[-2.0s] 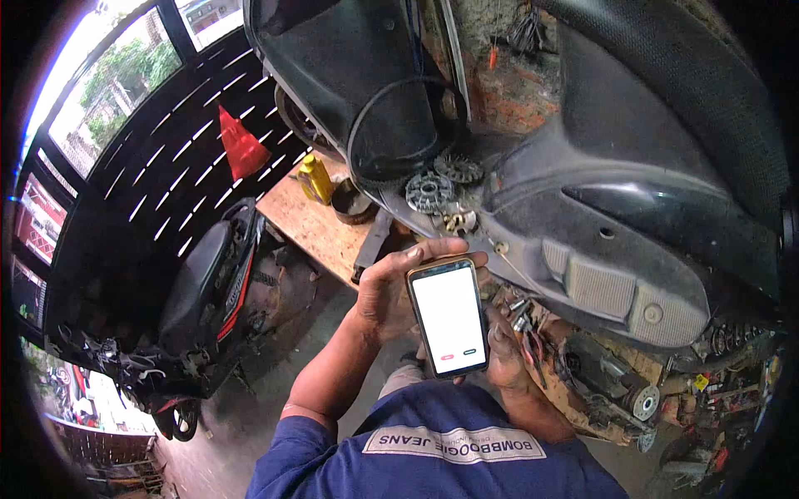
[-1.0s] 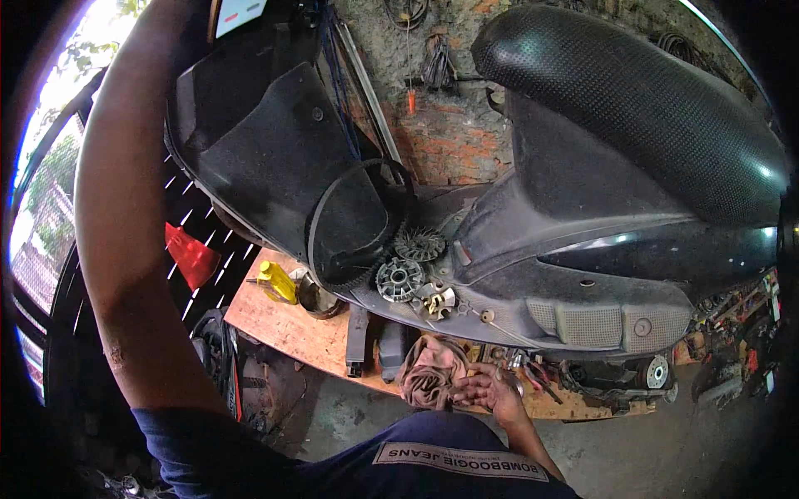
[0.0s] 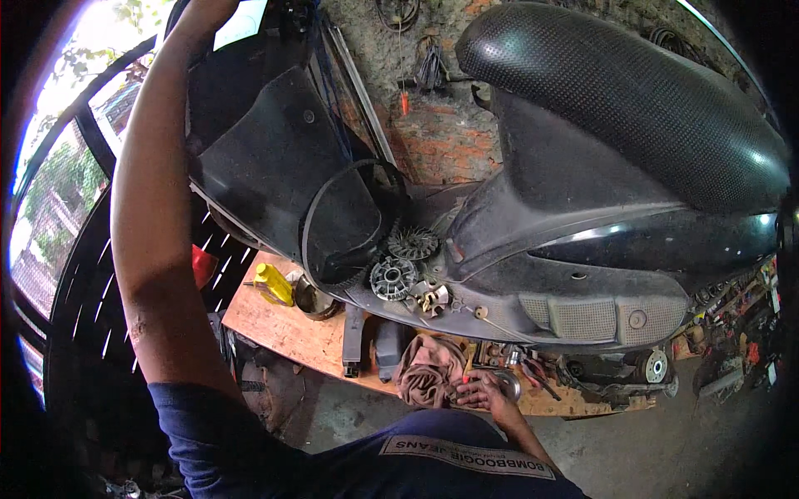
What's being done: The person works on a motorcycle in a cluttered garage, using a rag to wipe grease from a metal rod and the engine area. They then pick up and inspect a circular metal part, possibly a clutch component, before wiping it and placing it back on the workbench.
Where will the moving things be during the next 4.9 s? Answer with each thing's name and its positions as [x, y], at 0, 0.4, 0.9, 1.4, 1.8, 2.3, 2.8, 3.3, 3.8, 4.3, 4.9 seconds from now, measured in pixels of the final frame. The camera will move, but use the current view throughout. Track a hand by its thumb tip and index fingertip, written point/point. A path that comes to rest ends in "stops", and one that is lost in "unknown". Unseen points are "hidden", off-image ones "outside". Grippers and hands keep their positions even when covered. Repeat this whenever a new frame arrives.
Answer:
smartphone with lit screen: [241, 21] [245, 22] [268, 16] stops
small brush with red-tipped yellow handle: [472, 358] [472, 358] [472, 358] [472, 358] [472, 358] [472, 358] [472, 358] [472, 358] [467, 360] [595, 395] [671, 368]
left hand: outside outside [265, 77]/[253, 57] [491, 430]/[488, 422] [522, 473]/[518, 464] [538, 485]/[532, 480] [602, 436]/[597, 427] [501, 382]/[495, 375] [448, 369]/[439, 358] [577, 408]/[579, 396] [622, 377]/[613, 370]
right hand: [483, 374]/[467, 376] [483, 374]/[469, 375] [503, 391]/[490, 388] [520, 426]/[514, 419] [541, 468]/[537, 456] [573, 481]/[567, 466] [636, 429]/[628, 421] [609, 413]/[601, 401] [588, 399]/[582, 385] [587, 407]/[581, 383] [660, 374]/[656, 368]

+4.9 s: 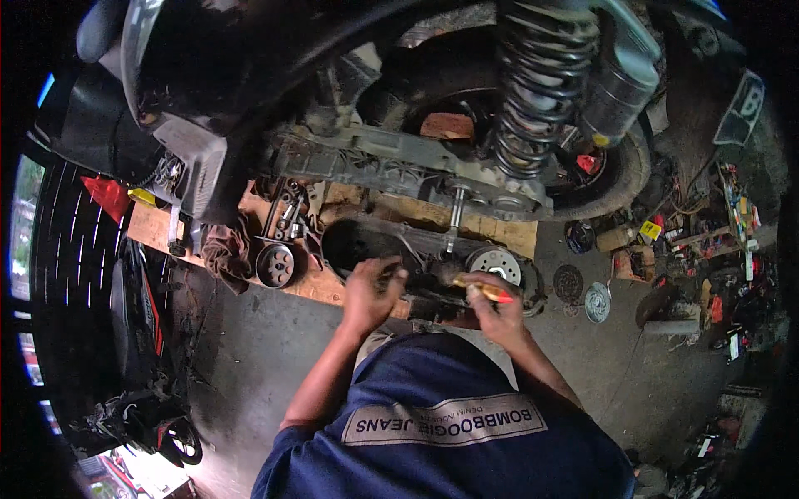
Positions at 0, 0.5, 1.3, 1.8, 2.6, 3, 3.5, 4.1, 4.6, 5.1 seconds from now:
pinkish-brown rag: [226, 253] [226, 253] [226, 253] [226, 253] [226, 253] [226, 253] [226, 253] [235, 240] [247, 237] [209, 252]
small brush with red-tipped yellow handle: [477, 287] [537, 291] [463, 259] [445, 259] [351, 200] [441, 223] [418, 227] [431, 260] [419, 253] [439, 255]
left hand: [402, 276]/[395, 262] [436, 280]/[431, 266] [328, 290]/[326, 282] [333, 291]/[332, 280] [321, 308]/[320, 299] [319, 306]/[315, 295] [331, 300]/[328, 287] [225, 246]/[221, 239] [225, 238]/[217, 239] [164, 243]/[164, 237]
right hand: [471, 290]/[467, 278] [540, 292]/[530, 280] [457, 257]/[454, 251] [439, 251]/[439, 238] [345, 196]/[352, 186] [427, 219]/[434, 205] [399, 216]/[405, 204] [409, 253]/[413, 252] [414, 250]/[417, 246] [441, 258]/[468, 250]

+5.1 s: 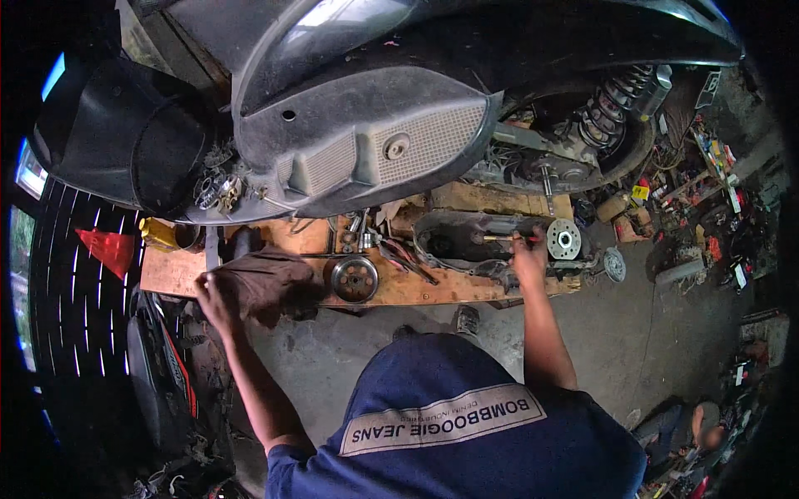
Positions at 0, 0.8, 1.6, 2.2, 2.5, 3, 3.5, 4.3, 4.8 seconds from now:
pinkish-brown rag: [265, 282] [314, 381] [498, 319] [436, 393] [511, 324] [550, 258] [554, 237] [533, 241] [535, 245]
small brush with red-tipped yellow handle: [504, 238] [415, 268] [515, 248] [515, 248] hidden hidden hidden hidden hidden
scooter rear wheel with black tire: [587, 140] [587, 140] [587, 140] [587, 140] [587, 140] [587, 140] [587, 140] [601, 118] [590, 119]
left hand: [211, 277]/[206, 272] [336, 375]/[291, 362] [474, 322]/[431, 314] [453, 477]/[378, 442] [305, 400]/[304, 364] [513, 276]/[486, 252] [534, 193]/[523, 184] [529, 179]/[509, 196] [526, 181]/[504, 190]
right hand: [515, 237]/[532, 226] [433, 298]/[426, 260] [546, 304]/[537, 279] [480, 327]/[472, 319] [565, 248]/[565, 245] [567, 219]/[568, 214] [556, 194]/[556, 182] [638, 124]/[643, 116] [616, 107]/[628, 79]

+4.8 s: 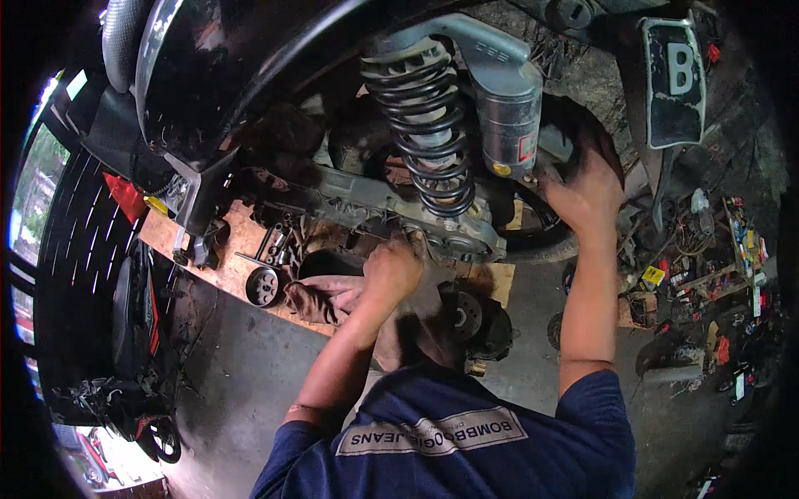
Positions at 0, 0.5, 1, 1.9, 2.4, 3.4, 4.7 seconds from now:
left hand: [417, 239]/[396, 243] [420, 241]/[401, 253] [414, 255]/[401, 255] [420, 247]/[398, 251] [419, 246]/[399, 253] [414, 248]/[401, 260] [406, 275]/[400, 287]
right hand: [541, 156]/[571, 112] [565, 253]/[582, 246] [580, 201]/[621, 166] [566, 237]/[596, 230] [570, 184]/[612, 158] [575, 187]/[606, 162] [545, 253]/[571, 246]

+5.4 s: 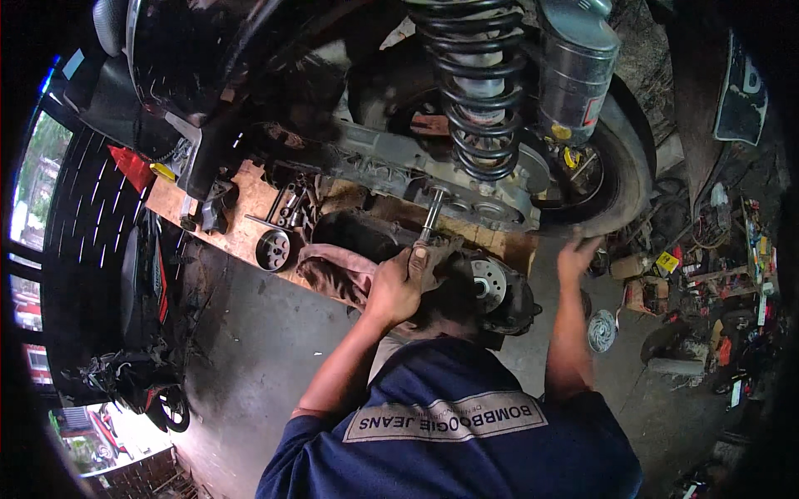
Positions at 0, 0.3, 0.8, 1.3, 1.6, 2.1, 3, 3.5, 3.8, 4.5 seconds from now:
pinkish-brown rag: [422, 287] [413, 289] [392, 276] [380, 285] [378, 283] [359, 283] [383, 286] [392, 294] [400, 290] [401, 280]
left hand: [423, 250]/[417, 260] [398, 259]/[401, 257] [437, 207]/[425, 197] [429, 227]/[416, 231] [419, 252]/[417, 256] [428, 256]/[413, 225] [392, 286]/[388, 277] [424, 269]/[414, 247] [416, 228]/[417, 231] [410, 231]/[411, 231]
right hand: [578, 226]/[599, 227] [561, 237]/[572, 233] [568, 242]/[575, 237] [583, 241]/[593, 235] [588, 242]/[599, 237] [563, 238]/[588, 228] [428, 282]/[430, 271] [441, 255]/[447, 255] [443, 234]/[443, 239] [448, 243]/[442, 241]

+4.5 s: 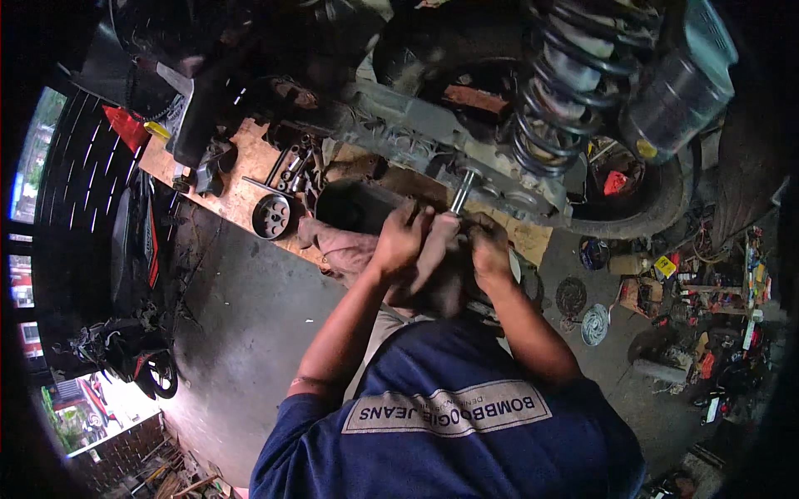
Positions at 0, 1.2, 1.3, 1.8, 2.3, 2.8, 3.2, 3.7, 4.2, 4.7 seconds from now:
pinkish-brown rag: [412, 262] [417, 262] [414, 270] [412, 270] [411, 270] [392, 271] [391, 273] [406, 283] [407, 280] [415, 276]
left hand: [427, 210]/[427, 211] [434, 205]/[429, 211] [437, 207]/[431, 212] [439, 212]/[434, 214] [446, 208]/[441, 209] [450, 211]/[439, 211] [437, 256]/[424, 254] [435, 204]/[425, 196] [444, 199]/[433, 191] [445, 201]/[434, 199]
right hand: [466, 227]/[460, 224] [463, 222]/[458, 224] [466, 222]/[461, 223] [467, 222]/[459, 220] [467, 220]/[461, 221] [463, 222]/[461, 220] [468, 244]/[466, 241] [486, 225]/[485, 227] [476, 215]/[473, 217] [475, 223]/[475, 222]

